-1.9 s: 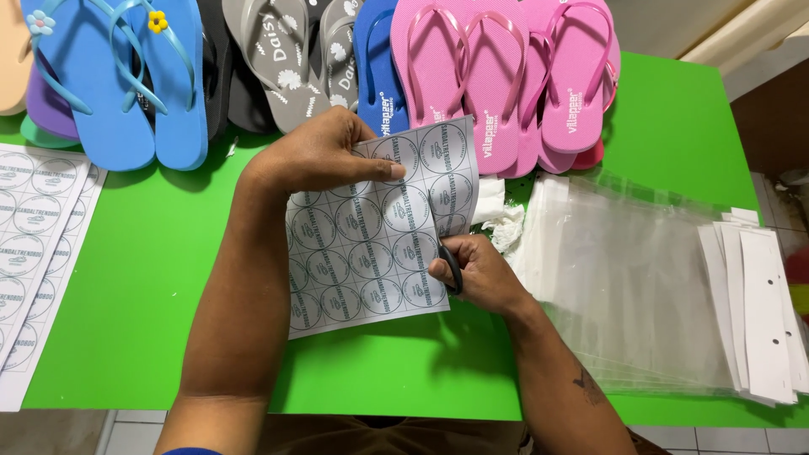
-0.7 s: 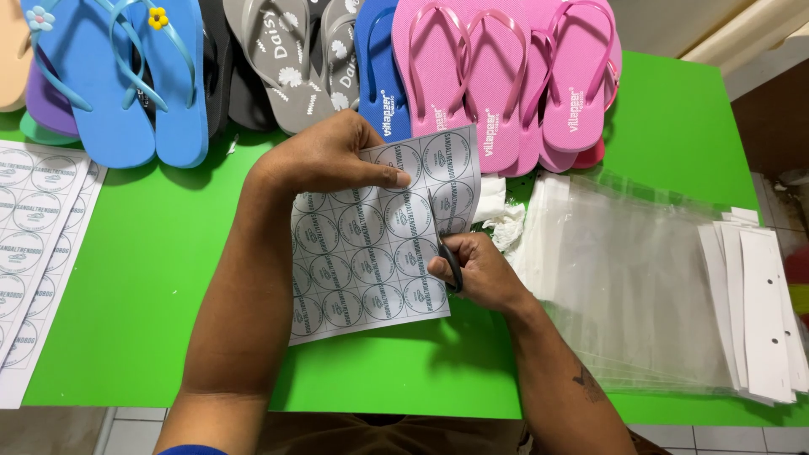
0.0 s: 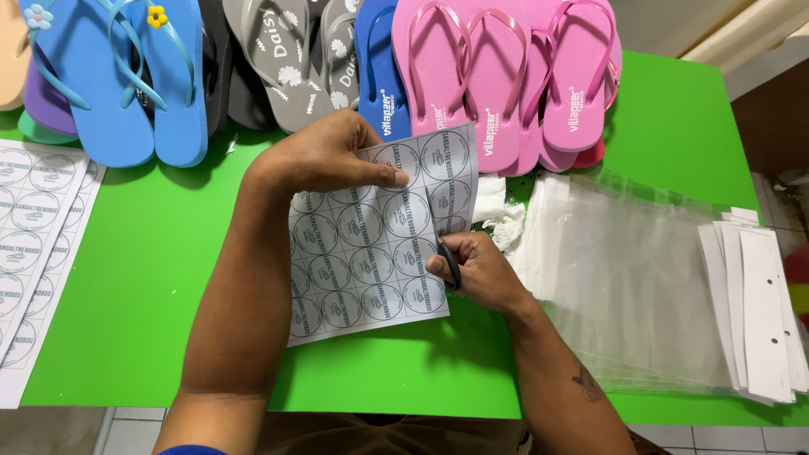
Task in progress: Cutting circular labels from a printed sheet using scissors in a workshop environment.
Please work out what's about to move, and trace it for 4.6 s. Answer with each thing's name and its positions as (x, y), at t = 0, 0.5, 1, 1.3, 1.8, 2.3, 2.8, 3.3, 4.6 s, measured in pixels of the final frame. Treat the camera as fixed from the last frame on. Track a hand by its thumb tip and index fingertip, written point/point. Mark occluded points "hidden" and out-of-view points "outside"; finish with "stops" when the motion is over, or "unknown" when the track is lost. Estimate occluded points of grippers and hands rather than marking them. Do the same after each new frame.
printed label sheet: (367, 245) (364, 247) (365, 252) (366, 252) (365, 252) (362, 258) stops
left hand: (395, 183)/(388, 178) (388, 174)/(385, 170) (390, 183)/(390, 179) (391, 183)/(391, 177) (392, 185)/(392, 179) (399, 189)/(398, 183) (397, 187)/(396, 182) (396, 188)/(394, 183) (405, 192)/(404, 189)

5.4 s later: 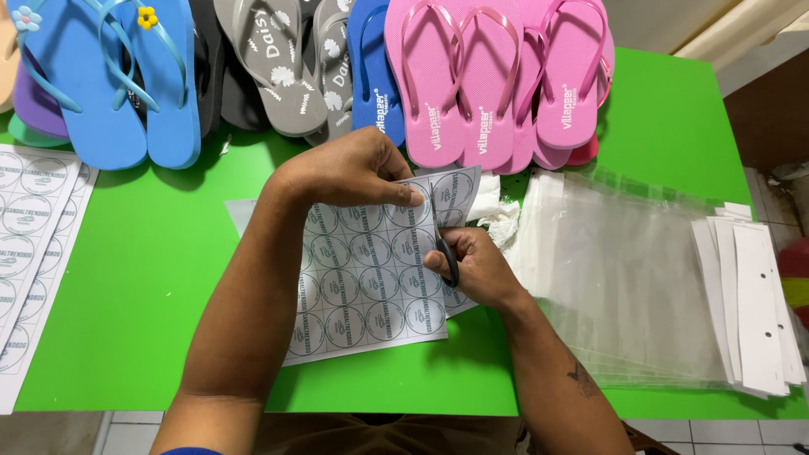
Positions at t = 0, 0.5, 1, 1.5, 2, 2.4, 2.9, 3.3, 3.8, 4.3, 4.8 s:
black-handled scissors: (444, 248) (443, 246) (441, 244) (442, 244) (441, 242) (447, 231) (475, 210) (492, 204) (493, 205) (504, 204) (507, 202)
printed label sheet: (356, 265) (356, 265) (356, 266) (357, 267) (358, 268) (346, 262) (284, 239) (315, 221) (224, 257) (185, 298) (185, 298)
strip of four labels: hidden hidden hidden hidden hidden (450, 260) (450, 260) (450, 260) (450, 260) (450, 260) (455, 221)
left hand: (410, 195)/(407, 196) (410, 193)/(405, 195) (410, 192)/(409, 195) (412, 197)/(411, 199) (411, 197)/(412, 197) (384, 181)/(393, 178) (305, 163)/(312, 153) (328, 110)/(318, 132) (292, 181)/(283, 165) (400, 187)/(384, 157) (410, 162)/(402, 160)
right hand: (417, 256)/(443, 273) (419, 253)/(443, 272) (416, 253)/(441, 272) (418, 252)/(442, 271) (418, 249)/(441, 268) (425, 237)/(436, 261) (451, 210)/(450, 237) (459, 206)/(456, 220) (458, 205)/(457, 215) (473, 198)/(471, 205) (473, 195)/(471, 198)

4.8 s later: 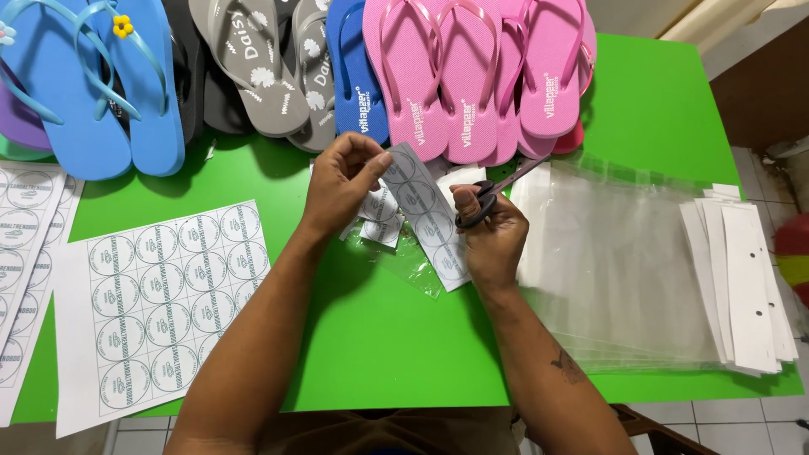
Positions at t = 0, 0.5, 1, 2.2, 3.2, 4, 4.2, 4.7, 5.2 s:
black-handled scissors: (490, 193) (519, 191) (491, 201) (494, 191) (494, 195) (490, 194) (498, 197) (494, 195) (430, 217)
strip of four labels: (427, 215) (400, 154) (406, 162) (403, 152) (388, 165) (381, 170) (386, 165) (376, 161) (318, 149)
left hand: (392, 157)/(385, 155) (338, 127)/(337, 131) (350, 132)/(353, 130) (432, 195)/(424, 196) (439, 198)/(432, 195) (420, 187)/(423, 136) (436, 198)/(437, 204) (443, 187)/(433, 206) (401, 161)/(403, 169)
right hand: (456, 188)/(456, 192) (498, 180)/(481, 193) (443, 196)/(486, 174) (450, 193)/(486, 178) (455, 191)/(489, 169) (450, 194)/(485, 168) (457, 194)/(493, 167) (455, 194)/(488, 164) (419, 225)/(408, 250)

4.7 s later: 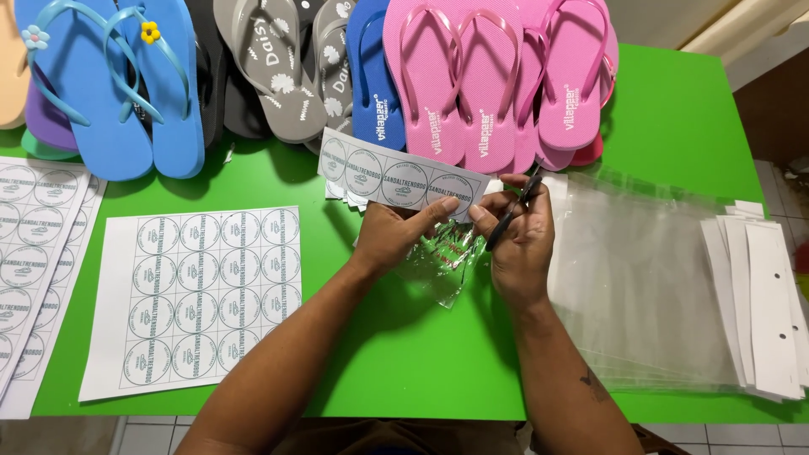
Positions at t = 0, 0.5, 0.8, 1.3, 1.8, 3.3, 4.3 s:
black-handled scissors: (513, 209) (447, 228) (440, 241) (449, 237) stops
strip of four labels: (402, 177) (357, 166) (370, 170) (377, 172) (378, 173) (374, 173) (381, 176)
left hand: (462, 199)/(450, 218) (421, 173)/(422, 180) (426, 174)/(421, 171) (437, 176)/(435, 179) (437, 178)/(433, 179) (429, 183)/(424, 181) (439, 186)/(435, 187)
right hand: (473, 206)/(507, 177) (437, 235)/(424, 260) (429, 243)/(422, 271) (434, 237)/(427, 271) (433, 236)/(428, 273) (426, 240)/(428, 278) (432, 236)/(434, 274)

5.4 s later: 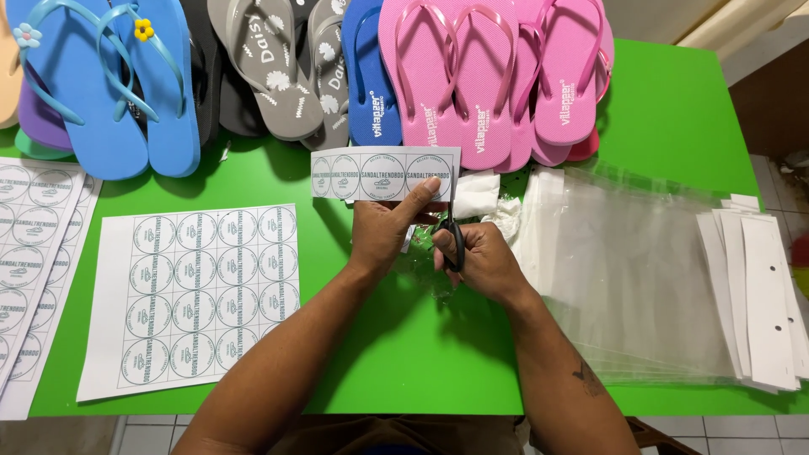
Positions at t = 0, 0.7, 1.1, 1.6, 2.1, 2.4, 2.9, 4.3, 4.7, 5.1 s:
black-handled scissors: (453, 227) (452, 227) (455, 226) (454, 226) (458, 224) (459, 224) (462, 224) (504, 208) (520, 203) (525, 203)
strip of four labels: (384, 174) (382, 175) (386, 177) (385, 178) (388, 178) (388, 180) (390, 181) (389, 180) (403, 169) (406, 168)
left hand: (442, 177)/(437, 180) (440, 183)/(434, 184) (446, 182)/(440, 183) (446, 185)/(440, 185) (447, 188)/(441, 184) (447, 188)/(442, 186) (449, 192)/(443, 190) (455, 193)/(443, 189) (431, 181)/(429, 185) (434, 182)/(429, 182)
right hand: (432, 231)/(434, 268) (430, 232)/(434, 269) (433, 229)/(435, 266) (433, 229)/(437, 266) (438, 225)/(439, 263) (438, 226)/(440, 263) (441, 224)/(442, 260) (459, 205)/(465, 207) (476, 192)/(477, 198) (484, 190)/(486, 194)

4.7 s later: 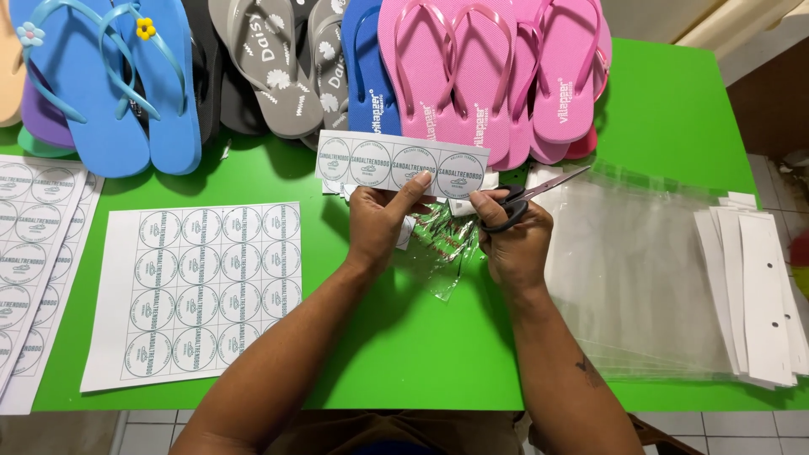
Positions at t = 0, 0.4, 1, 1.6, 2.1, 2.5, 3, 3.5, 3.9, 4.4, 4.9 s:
black-handled scissors: (518, 200) (523, 200) (456, 217) (441, 231) (441, 229) (443, 229) (442, 230) (441, 228) stops
strip of four labels: (402, 166) (405, 165) (369, 150) (391, 162) (395, 164) (397, 164) (395, 164) (392, 163) (391, 163) (390, 163) (383, 167)
left hand: (430, 177)/(428, 182) (433, 179)/(428, 179) (403, 161)/(400, 164) (425, 171)/(421, 177) (431, 171)/(424, 179) (432, 174)/(424, 180) (430, 172)/(423, 178) (428, 172)/(421, 179) (427, 173)/(419, 177) (424, 175)/(418, 177) (420, 172)/(410, 173)
right hand: (475, 189)/(476, 195) (483, 187)/(484, 191) (456, 215)/(423, 239) (430, 230)/(426, 268) (430, 228)/(426, 265) (429, 228)/(427, 265) (429, 228)/(427, 265) (428, 229)/(429, 267) (426, 229)/(430, 267) (424, 229)/(428, 267) (418, 235)/(426, 270)

